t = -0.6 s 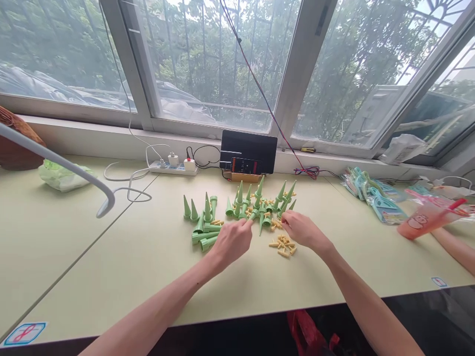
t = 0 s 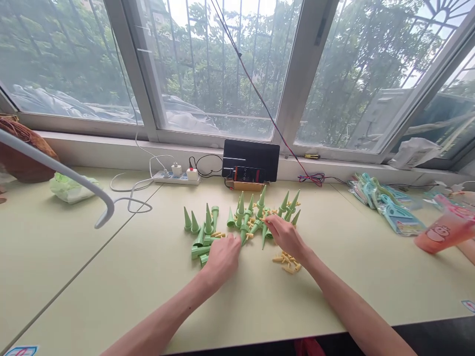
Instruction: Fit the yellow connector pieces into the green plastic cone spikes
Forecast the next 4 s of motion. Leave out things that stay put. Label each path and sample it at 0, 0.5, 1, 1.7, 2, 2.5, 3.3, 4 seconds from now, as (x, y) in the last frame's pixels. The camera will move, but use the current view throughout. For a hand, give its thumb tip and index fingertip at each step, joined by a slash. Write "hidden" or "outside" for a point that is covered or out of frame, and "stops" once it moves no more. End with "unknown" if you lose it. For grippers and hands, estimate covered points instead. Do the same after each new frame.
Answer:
green plastic cone spike: (243, 233) (244, 232) (246, 234) (253, 247) (252, 248) (251, 239) (249, 236) (249, 234)
small yellow connector piece: (264, 220) (265, 222) (266, 223) (263, 224) (262, 225) (262, 228) (258, 234) (257, 233)
left hand: (225, 254)/(234, 253) (222, 252)/(234, 249) (251, 232)/(250, 233) (255, 235)/(253, 237) (257, 240)/(254, 244) (257, 234)/(249, 240) (254, 230)/(246, 237) (257, 228)/(244, 237)
right hand: (268, 223)/(265, 226) (269, 224)/(267, 225) (267, 224)/(268, 226) (265, 227)/(267, 228) (265, 227)/(267, 229) (265, 229)/(266, 230) (261, 234)/(260, 236) (261, 233)/(261, 234)

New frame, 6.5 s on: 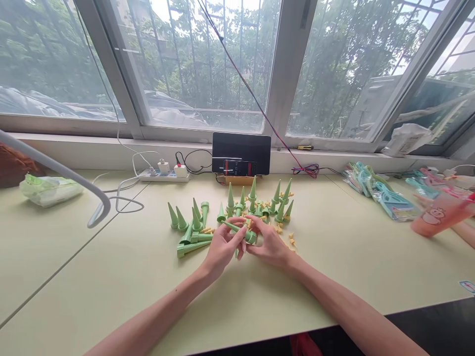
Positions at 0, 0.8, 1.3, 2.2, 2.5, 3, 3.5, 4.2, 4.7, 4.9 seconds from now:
green plastic cone spike: (242, 232) (245, 236) (245, 236) (243, 230) (246, 223) (251, 216) (248, 221) stops
left hand: (249, 227)/(247, 222) (252, 232)/(249, 229) (252, 232)/(249, 232) (247, 226)/(242, 221) (247, 230)/(240, 217) (246, 225)/(243, 225) (247, 227)/(242, 232) (246, 230)/(243, 235) stops
right hand: (246, 245)/(244, 218) (247, 243)/(245, 227) (247, 243)/(246, 231) (247, 238)/(250, 216) (250, 231)/(252, 223) (254, 223)/(250, 221) (251, 228)/(248, 224) (253, 225)/(249, 223) (251, 231)/(249, 224) (251, 233)/(247, 224)

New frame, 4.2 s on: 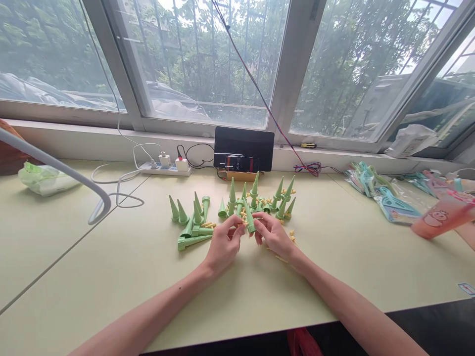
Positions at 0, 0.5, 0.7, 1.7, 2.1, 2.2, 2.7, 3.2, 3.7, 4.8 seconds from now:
green plastic cone spike: (250, 221) (249, 219) (250, 219) (252, 223) (251, 225) (251, 225) (252, 225) (255, 228) stops
small yellow connector piece: (244, 223) (244, 225) (244, 225) (246, 226) (247, 228) (247, 228) (247, 229) (250, 230) stops
left hand: (247, 226)/(244, 231) (246, 227)/(244, 231) (247, 227)/(244, 232) (250, 227)/(246, 235) (251, 226)/(243, 232) (252, 226)/(243, 232) (250, 226)/(244, 232) (249, 234)/(247, 243) (248, 235)/(248, 246) (250, 230)/(252, 233)
right hand: (254, 221)/(250, 219) (252, 227)/(249, 220) (252, 228)/(247, 219) (254, 224)/(250, 222) (252, 228)/(249, 223) (251, 228)/(248, 224) (252, 228)/(246, 226) (254, 224)/(260, 235) (254, 224)/(256, 230) (256, 218)/(259, 221)

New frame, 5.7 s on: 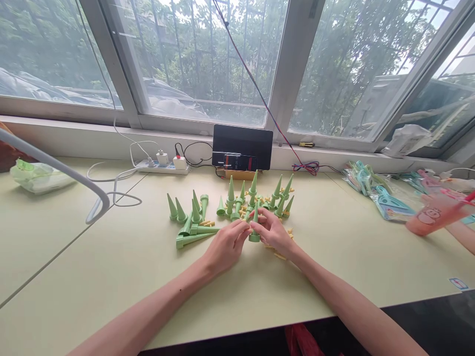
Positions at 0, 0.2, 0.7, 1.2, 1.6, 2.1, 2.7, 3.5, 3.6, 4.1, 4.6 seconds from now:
right hand: (251, 222)/(251, 219) (251, 225)/(250, 217) (251, 225)/(247, 218) (254, 222)/(248, 219) (256, 218)/(251, 217) (257, 216)/(252, 216) (257, 217)/(254, 219) (258, 216)/(250, 224) (258, 216)/(250, 224) (259, 212)/(251, 223) (254, 216)/(249, 229)

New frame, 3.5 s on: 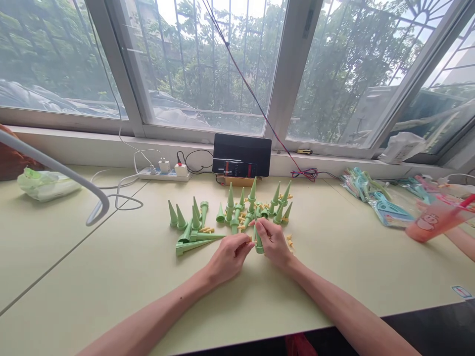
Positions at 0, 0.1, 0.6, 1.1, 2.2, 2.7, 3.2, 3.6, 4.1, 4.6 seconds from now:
green plastic cone spike: (258, 240) (258, 240) (259, 240) (254, 233) stops
right hand: (258, 223)/(250, 230) (257, 222)/(250, 231) (258, 218)/(251, 229) (254, 223)/(249, 236) (253, 229)/(255, 240) (253, 228)/(253, 239) (253, 227)/(249, 236) (253, 227)/(246, 233) (253, 228)/(244, 229) (252, 230)/(243, 225)

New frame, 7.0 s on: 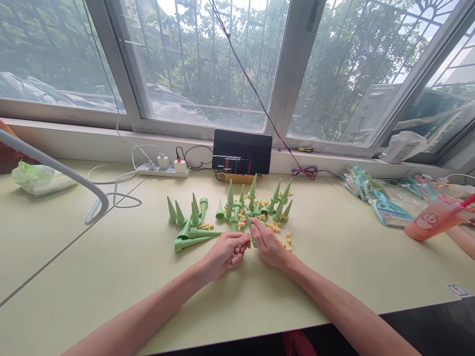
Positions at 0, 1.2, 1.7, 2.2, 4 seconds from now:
left hand: (252, 235)/(247, 248) (249, 239)/(243, 253) (251, 240)/(239, 255) (253, 235)/(247, 249) (251, 237)/(241, 254)

